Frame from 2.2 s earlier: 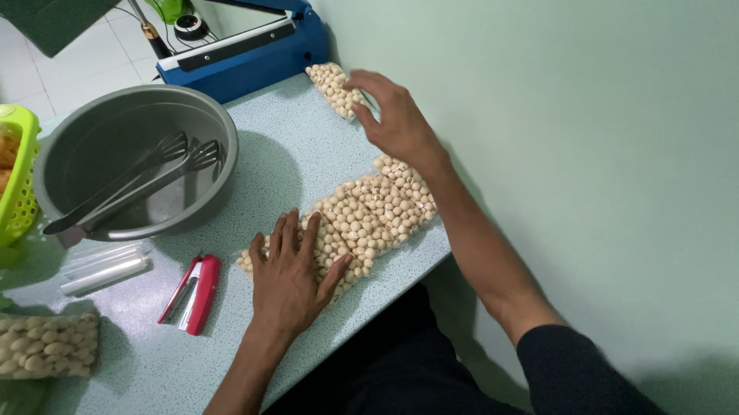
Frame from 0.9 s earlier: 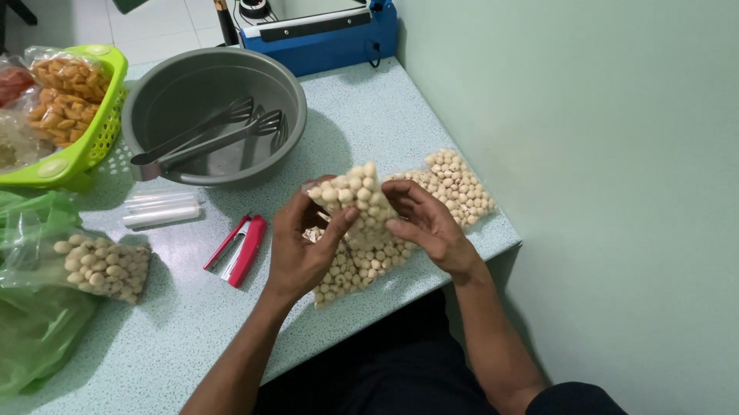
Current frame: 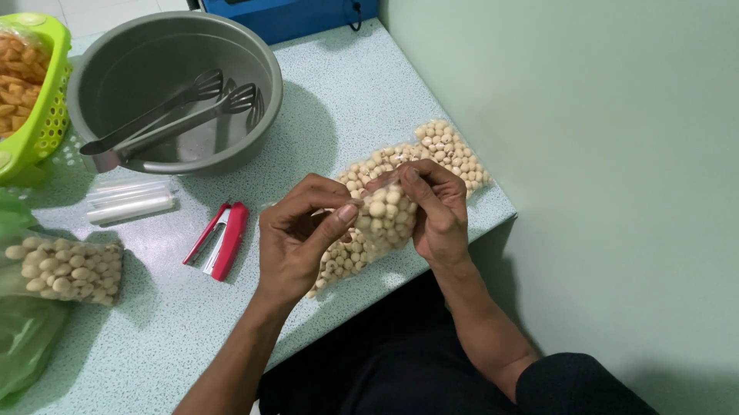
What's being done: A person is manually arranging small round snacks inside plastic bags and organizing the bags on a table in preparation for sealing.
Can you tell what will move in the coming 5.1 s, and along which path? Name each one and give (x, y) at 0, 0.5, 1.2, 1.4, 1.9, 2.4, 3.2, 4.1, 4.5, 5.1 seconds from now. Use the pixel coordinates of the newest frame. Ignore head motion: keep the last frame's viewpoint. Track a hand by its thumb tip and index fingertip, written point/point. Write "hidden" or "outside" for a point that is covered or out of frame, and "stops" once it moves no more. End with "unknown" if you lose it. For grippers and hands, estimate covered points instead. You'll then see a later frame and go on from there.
clear bag of round cream snacks: (385, 214) (409, 193) (416, 191) (416, 193) (416, 191) (396, 182) (397, 176) (386, 233) (387, 221) (379, 221)
left hand: (353, 209)/(361, 203) (409, 249)/(382, 175) (413, 245)/(389, 262) (414, 249)/(393, 262) (392, 233)/(376, 249) (397, 228)/(369, 180) (376, 219)/(372, 223) (348, 240)/(348, 241) (373, 240)/(351, 215) (347, 216)/(340, 227)
right hand: (405, 170)/(393, 176) (434, 131)/(399, 144) (435, 140)/(410, 140) (434, 139)/(406, 147) (447, 136)/(410, 153) (420, 144)/(381, 154) (432, 145)/(399, 151) (386, 204)/(375, 197) (390, 192)/(386, 183) (403, 192)/(396, 187)

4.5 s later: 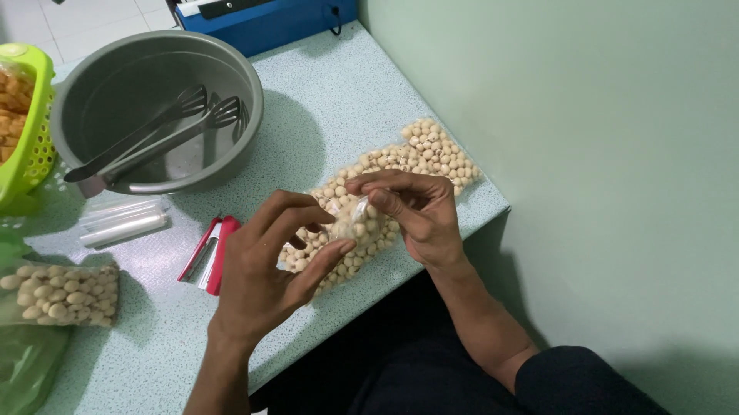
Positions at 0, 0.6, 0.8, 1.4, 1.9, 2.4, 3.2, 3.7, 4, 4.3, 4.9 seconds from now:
clear bag of round cream snacks: (365, 228) (357, 229) (360, 231) (374, 238) (374, 205) (379, 205) (398, 194) (391, 203) (385, 194) (388, 192) (389, 187)
left hand: (354, 247)/(331, 224) (327, 225)/(320, 236) (339, 253)/(325, 216) (354, 245)/(347, 255) (393, 255)/(366, 203) (390, 250)/(357, 219) (405, 259)/(368, 201) (388, 255)/(366, 205) (378, 246)/(360, 200) (397, 247)/(360, 190) (400, 256)/(377, 260)
right hand: (370, 198)/(365, 189) (383, 196)/(376, 192) (380, 200)/(378, 191) (386, 201)/(378, 194) (426, 151)/(386, 127) (397, 153)/(374, 155) (438, 132)/(391, 143) (424, 140)/(386, 151) (417, 154)/(379, 137) (416, 149)/(379, 140) (409, 143)/(376, 142)

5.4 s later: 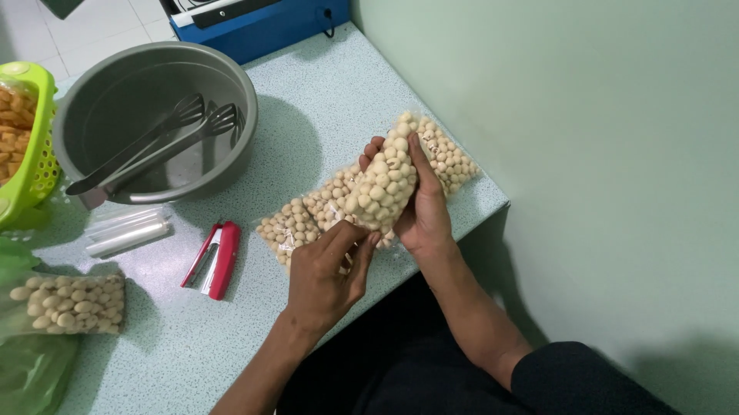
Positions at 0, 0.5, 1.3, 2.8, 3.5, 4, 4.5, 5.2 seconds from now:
clear bag of round cream snacks: (383, 181) (373, 185) (369, 179) (364, 210) (362, 214) (358, 213) (345, 191) (359, 193)
left hand: (375, 238)/(371, 244) (365, 229)/(310, 179) (341, 230)/(382, 218) (385, 249)/(361, 206) (379, 254)/(361, 212) (375, 245)/(342, 202) (367, 233)/(341, 192) (383, 238)/(359, 213)
right hand: (411, 134)/(382, 138) (397, 141)/(368, 145) (387, 149)/(348, 155) (393, 180)/(367, 129) (413, 170)/(400, 166) (403, 171)/(391, 174) (357, 215)/(356, 177) (363, 211)/(362, 171)

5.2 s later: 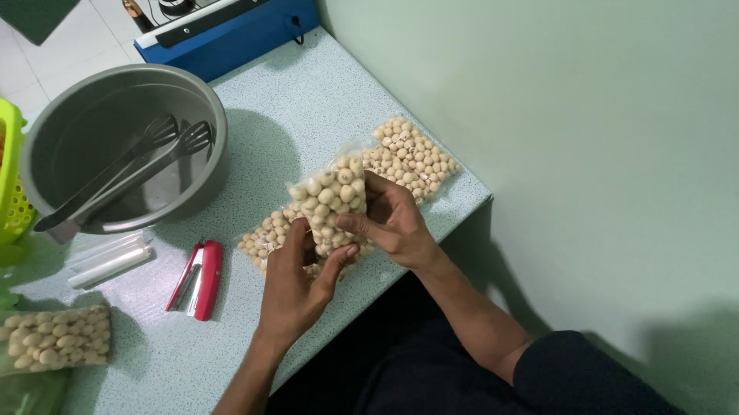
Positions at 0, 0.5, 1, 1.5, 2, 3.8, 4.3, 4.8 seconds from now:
clear bag of round cream snacks: (333, 204) (365, 162) (300, 238) (295, 248) (287, 247) (281, 260) stops
left hand: (359, 248)/(335, 224) (268, 227)/(291, 207) (180, 217)/(193, 201) (212, 224)/(221, 214) (257, 235)/(249, 231) (437, 334)/(425, 233) (391, 274)/(365, 193) (350, 274)/(318, 185)
right hand: (336, 222)/(332, 182) (374, 172)/(368, 147) (296, 229)/(304, 200) (291, 234)/(294, 204) (289, 283)/(267, 231) (404, 198)/(308, 157) (455, 246)/(344, 167) (451, 241)/(351, 163)

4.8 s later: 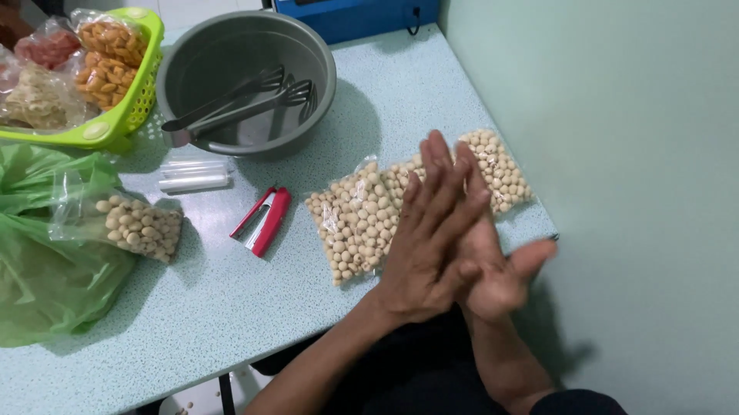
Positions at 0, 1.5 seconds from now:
left hand: (444, 245)/(431, 156) (388, 286)/(396, 213)
right hand: (554, 246)/(465, 146) (437, 210)/(433, 144)

